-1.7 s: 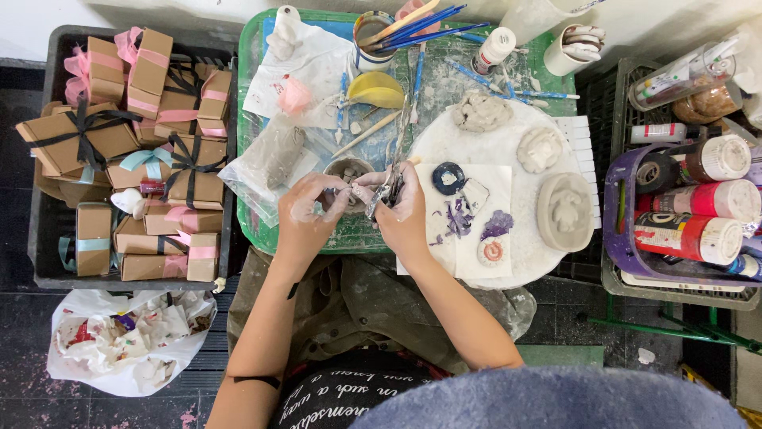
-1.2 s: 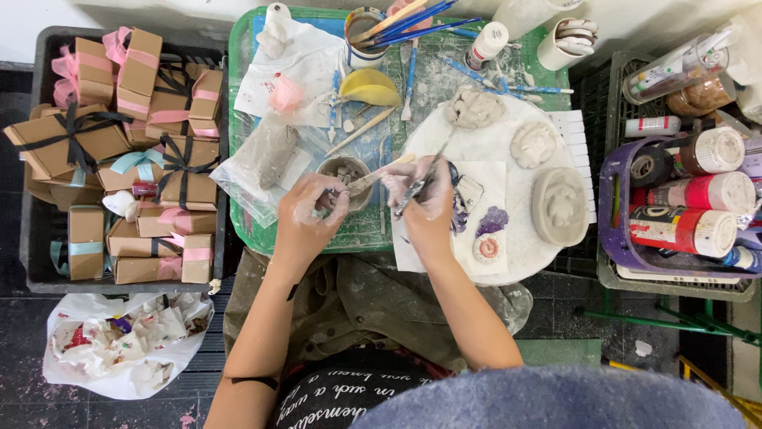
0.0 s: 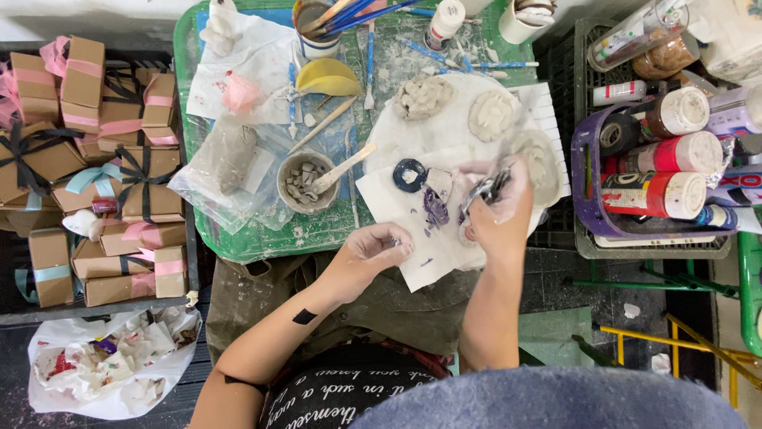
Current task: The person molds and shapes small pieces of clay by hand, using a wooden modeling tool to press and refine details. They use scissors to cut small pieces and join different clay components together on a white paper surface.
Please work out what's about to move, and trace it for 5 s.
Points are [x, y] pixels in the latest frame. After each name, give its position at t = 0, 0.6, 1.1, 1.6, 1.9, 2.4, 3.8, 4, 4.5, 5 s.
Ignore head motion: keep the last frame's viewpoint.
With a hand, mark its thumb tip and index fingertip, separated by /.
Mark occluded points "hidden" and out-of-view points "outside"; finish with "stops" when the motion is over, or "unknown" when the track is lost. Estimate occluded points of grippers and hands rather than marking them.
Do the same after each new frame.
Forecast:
metal scissors with dark handles: [497, 173] [510, 216] [507, 260] [537, 238] [504, 235] [513, 231] [323, 246] [315, 235] [315, 226] [312, 228]
small painted clay fragment: [402, 247] [374, 245] [389, 225] [350, 223] [363, 223] [424, 202] [295, 166] [295, 191] stops
left hand: [405, 253]/[408, 251] [376, 246]/[380, 248] [391, 226]/[395, 228] [354, 226]/[358, 224] [374, 229]/[376, 222] [412, 237]/[426, 202] [297, 170]/[286, 165] [295, 203]/[286, 187] [290, 202]/[286, 193] [286, 205]/[282, 191]
right hand: [461, 173]/[489, 173] [481, 221]/[492, 204] [437, 267]/[478, 254] [488, 244]/[505, 241] [464, 252]/[463, 240] [467, 240]/[473, 233] [305, 271]/[309, 256] [296, 255]/[300, 250] [301, 249]/[311, 255] [302, 249]/[307, 257]

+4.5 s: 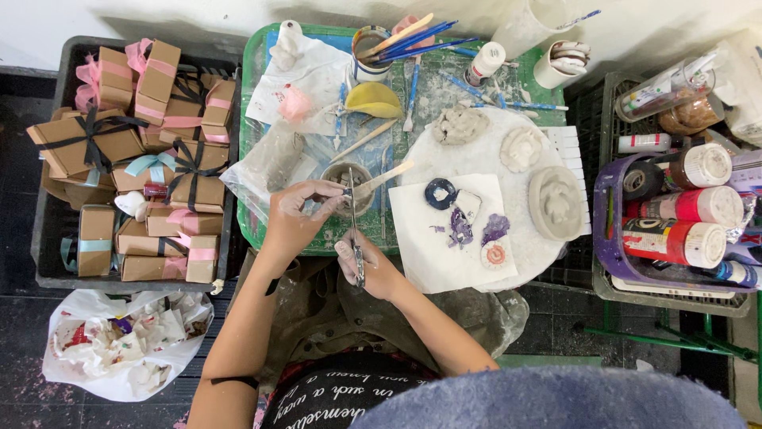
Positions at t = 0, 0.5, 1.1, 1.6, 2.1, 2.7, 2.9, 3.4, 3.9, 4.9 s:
metal scissors with dark handles: [355, 226] [352, 227] [351, 225] [352, 224] [353, 220] [353, 219] [354, 219] [367, 221] [557, 246] [533, 215]
dark blue round clay piece: [441, 193] [441, 193] [441, 193] [441, 193] [441, 193] [441, 193] [441, 193] [441, 193] [445, 188] [452, 220]
small painted clay fragment: [345, 194] [340, 194] [342, 193] [340, 190] [341, 188] [343, 187] [343, 187] [345, 179] hidden hidden
left hand: [340, 200]/[338, 191] [334, 202]/[333, 189] [337, 201]/[338, 190] [335, 199]/[335, 186] [338, 196]/[340, 186] [338, 194]/[341, 186] [338, 193]/[340, 186] [338, 186]/[339, 176] [438, 209]/[449, 186] [448, 219]/[453, 203]
right hand: [340, 246]/[346, 253] [342, 246]/[343, 254] [335, 247]/[348, 251] [337, 253]/[340, 250] [342, 238]/[339, 246] [344, 239]/[343, 248] [344, 238]/[343, 247] [353, 240]/[349, 250] [526, 269]/[552, 236] [479, 227]/[491, 205]

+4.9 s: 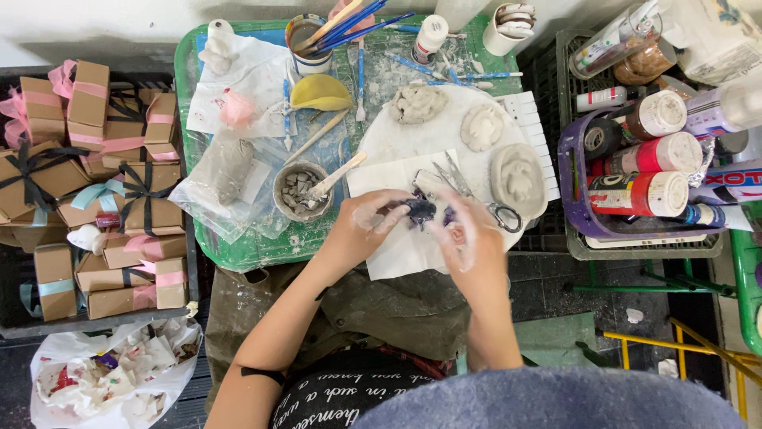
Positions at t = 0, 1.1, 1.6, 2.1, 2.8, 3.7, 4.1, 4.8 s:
left hand: [406, 212]/[409, 194] [407, 217]/[406, 198] [403, 216]/[403, 190] [397, 209]/[401, 187] [423, 229]/[431, 197] [405, 221]/[411, 205] [393, 210]/[401, 201] [432, 217]/[435, 192]
right hand: [437, 216]/[446, 191] [422, 215]/[426, 198] [422, 214]/[432, 199] [447, 211]/[445, 196] [446, 230]/[448, 176] [445, 200]/[448, 172] [447, 199]/[447, 177] [459, 204]/[461, 184]

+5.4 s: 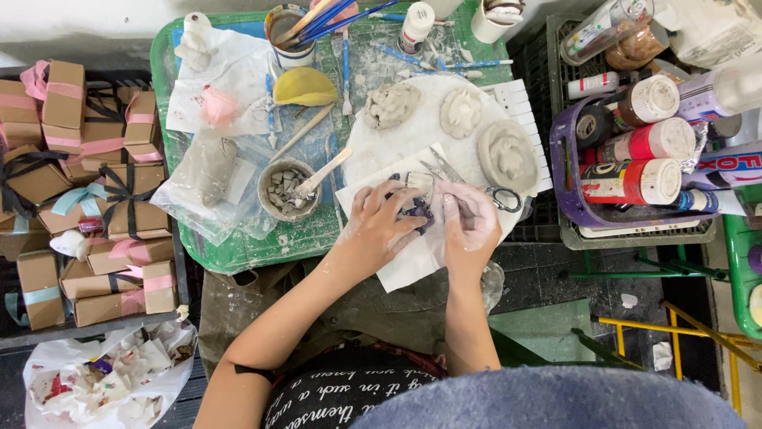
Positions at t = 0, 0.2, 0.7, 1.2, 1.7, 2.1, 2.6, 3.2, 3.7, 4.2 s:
left hand: [416, 236]/[423, 224] [414, 234]/[417, 222] [403, 216]/[407, 187] [411, 220]/[411, 190] [403, 219]/[403, 210] [412, 224]/[416, 199] [410, 223]/[410, 198] [395, 201]/[399, 190] [407, 213]/[409, 189] [408, 212]/[405, 192]
right hand: [447, 198]/[453, 184] [442, 203]/[444, 194] [460, 205]/[457, 187] [429, 216]/[436, 191] [428, 216]/[433, 211] [428, 216]/[431, 213] [431, 214]/[432, 206] [424, 218]/[428, 214] [422, 213]/[426, 188] [425, 207]/[428, 193]

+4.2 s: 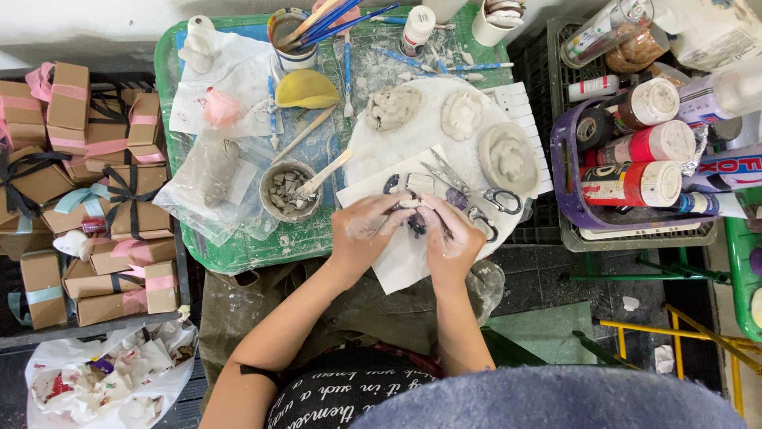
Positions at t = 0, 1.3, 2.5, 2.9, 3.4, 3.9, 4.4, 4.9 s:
dark blue round clay piece: [410, 203] [415, 208] [410, 208] [416, 208] [370, 216] [295, 211] [299, 197] [297, 199]
left hand: [408, 213]/[405, 193] [409, 219]/[410, 206] [399, 213]/[406, 205] [408, 218]/[410, 202] [366, 222]/[359, 211] [292, 219]/[287, 209] [294, 204]/[292, 196] [293, 206]/[291, 198]
right hand: [425, 209]/[428, 195] [427, 217]/[426, 205] [415, 223]/[418, 200] [422, 216]/[423, 200] [380, 223]/[376, 205] [314, 216]/[305, 202] [310, 196]/[307, 190] [308, 198]/[306, 192]

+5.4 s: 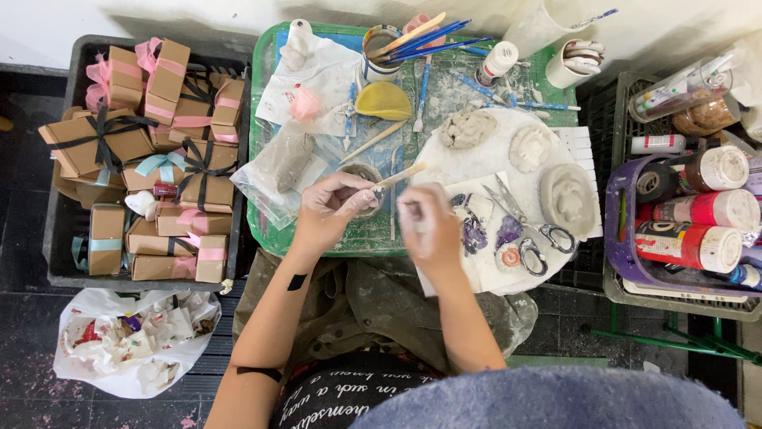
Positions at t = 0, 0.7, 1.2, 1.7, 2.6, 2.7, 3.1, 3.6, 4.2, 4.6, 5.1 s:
dark blue round clay piece: [376, 189] [379, 194] [370, 185] [369, 187] [367, 187] [368, 187] [369, 188] [359, 180] stops
left hand: [368, 196]/[370, 186] [370, 202]/[377, 188] [361, 191]/[363, 179] [361, 190]/[364, 179] [358, 191]/[360, 190] [358, 190]/[361, 181] [360, 190]/[363, 183] [352, 187]/[354, 173] [355, 195]/[354, 178] [356, 192]/[352, 180] [355, 186]/[358, 177]
right hand: [404, 201]/[404, 196] [384, 209]/[387, 184] [378, 193]/[376, 176] [376, 193]/[374, 181] [377, 196]/[377, 190] [379, 193]/[376, 185] [377, 193]/[378, 183] [365, 190]/[364, 181] [370, 195]/[368, 183] [372, 194]/[370, 183] [376, 190]/[371, 181]

